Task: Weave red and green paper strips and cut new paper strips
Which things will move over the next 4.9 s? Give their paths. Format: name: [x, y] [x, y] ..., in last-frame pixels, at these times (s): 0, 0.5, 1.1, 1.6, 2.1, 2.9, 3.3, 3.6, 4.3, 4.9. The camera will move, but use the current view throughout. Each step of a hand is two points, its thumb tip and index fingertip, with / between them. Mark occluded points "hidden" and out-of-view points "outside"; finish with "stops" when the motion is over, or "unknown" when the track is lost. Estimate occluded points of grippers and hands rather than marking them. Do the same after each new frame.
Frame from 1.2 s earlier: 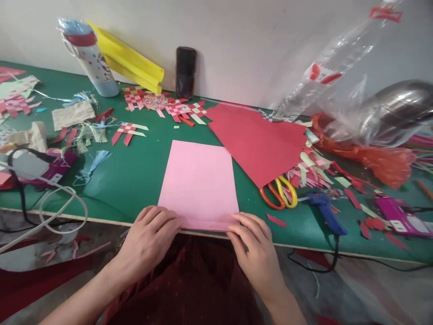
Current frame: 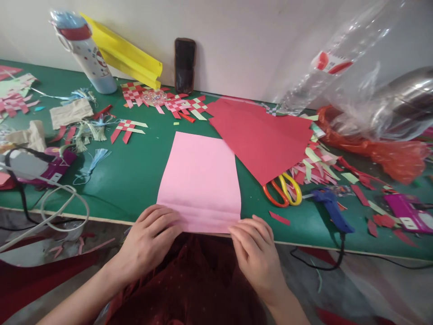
pink paper sheet: [201, 181] [200, 179] [201, 180] [182, 183] [192, 220] [199, 224] [189, 230] [189, 229] [239, 180] [208, 202]
red paper sheet: [261, 142] [261, 142] [261, 138] [221, 161] [188, 171] [203, 171] [204, 178] [203, 179] [204, 181] [206, 166]
left hand: [172, 229]/[184, 228] [164, 230]/[176, 225] [166, 227]/[179, 224] [165, 225]/[177, 224] [167, 225]/[169, 213] [167, 220]/[170, 225] [168, 222]/[172, 223] [168, 223]/[178, 220] [167, 222]/[175, 224] [171, 194]/[171, 195]
right hand: [236, 234]/[227, 231] [254, 232]/[248, 220] [271, 181]/[266, 165] [234, 197]/[224, 190] [213, 228]/[213, 210] [215, 236]/[221, 210] [225, 231]/[216, 224] [225, 232]/[218, 222] [239, 228]/[230, 227] [250, 207]/[248, 208]

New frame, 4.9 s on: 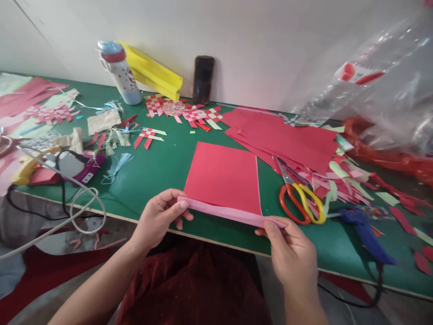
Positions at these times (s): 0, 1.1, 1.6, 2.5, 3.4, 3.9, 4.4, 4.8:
left hand: [188, 201]/[187, 202] [185, 192]/[186, 200] [183, 195]/[183, 197] [186, 195]/[183, 196] [184, 193]/[185, 197] [183, 193]/[183, 198] [182, 192]/[183, 197] [179, 198]/[180, 199]

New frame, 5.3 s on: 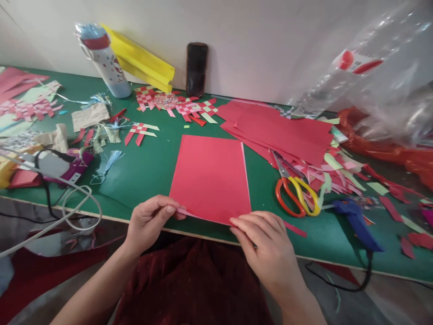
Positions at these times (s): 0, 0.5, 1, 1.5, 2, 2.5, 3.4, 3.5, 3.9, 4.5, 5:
pink paper sheet: [202, 218] hidden hidden hidden hidden [211, 229] [214, 230] stops
left hand: [173, 206]/[178, 209] [169, 212]/[177, 204] [188, 230]/[192, 228] [186, 229]/[191, 228] [182, 227]/[189, 227] [184, 220]/[182, 225] [190, 222]/[189, 230] [190, 220]/[188, 228] [188, 216]/[187, 224] [183, 214]/[183, 223] [179, 215]/[191, 213]
right hand: [234, 225]/[231, 221] [230, 229]/[223, 227] [230, 232]/[221, 228] [238, 235]/[231, 232] [245, 235]/[239, 234] [243, 229]/[241, 234] [243, 230]/[242, 233] [242, 230]/[242, 233] [241, 226]/[244, 232] [241, 225]/[244, 232] [249, 225]/[248, 227]

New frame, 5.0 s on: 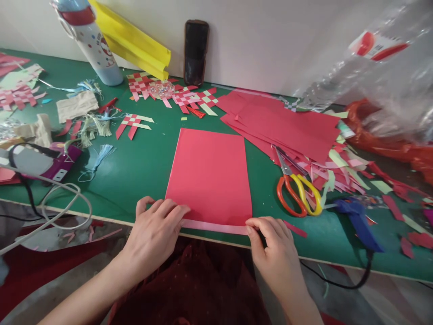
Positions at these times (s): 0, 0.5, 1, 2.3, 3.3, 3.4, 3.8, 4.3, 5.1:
left hand: [175, 215]/[188, 213] [187, 225]/[205, 225] [187, 226]/[207, 225] [186, 234]/[196, 226] [182, 223]/[189, 227] [182, 220]/[188, 225] [178, 215]/[186, 220] [177, 213]/[189, 215] [188, 228]/[195, 222]
right hand: [249, 226]/[247, 227] [253, 227]/[248, 224] [226, 244]/[213, 232] [226, 242]/[213, 229] [238, 236]/[227, 228] [238, 233]/[229, 224] [237, 229]/[231, 226] [239, 228]/[235, 226] [252, 231]/[240, 226]

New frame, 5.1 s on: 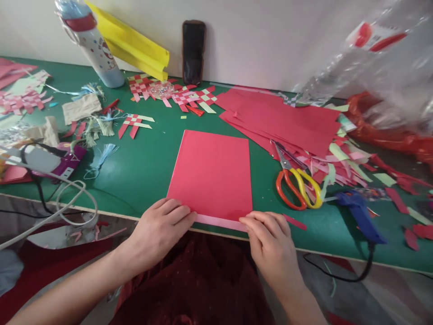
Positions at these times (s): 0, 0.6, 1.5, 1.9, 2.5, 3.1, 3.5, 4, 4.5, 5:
pink paper sheet: [215, 221] [214, 219] [213, 210] [211, 209] [213, 209] [207, 209] [244, 217] [210, 211] [206, 210] [193, 208]
left hand: [188, 221]/[196, 216] [188, 214]/[193, 214] [184, 200]/[191, 202] [171, 198]/[180, 201] [177, 205]/[189, 201] [198, 241]/[196, 205] [183, 227]/[197, 205] [191, 230]/[198, 206] [178, 228]/[181, 201] [186, 224]/[183, 200]
right hand: [251, 224]/[239, 220] [242, 225]/[235, 223] [240, 210]/[240, 210] [242, 209]/[240, 210] [241, 210]/[240, 211] [226, 221]/[215, 204] [190, 233]/[198, 204] [217, 235]/[226, 208] [226, 234]/[235, 208] [194, 233]/[204, 203]

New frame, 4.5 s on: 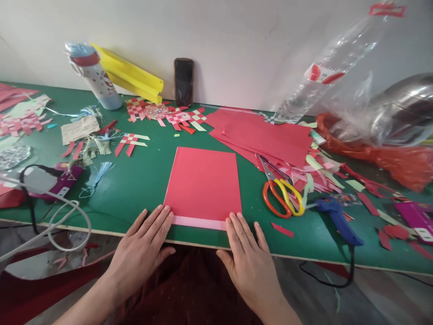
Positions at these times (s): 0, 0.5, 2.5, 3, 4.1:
pink paper sheet: [199, 223] [186, 221] [195, 214] [202, 220] [195, 229]
left hand: [173, 243]/[174, 215] [180, 238]/[177, 214] [166, 229]/[170, 207] [166, 231]/[166, 198] [173, 227]/[175, 228]
right hand: [219, 246]/[226, 219] [187, 247]/[196, 216] [211, 240]/[220, 214] [246, 227]/[250, 203] [221, 235]/[212, 229]

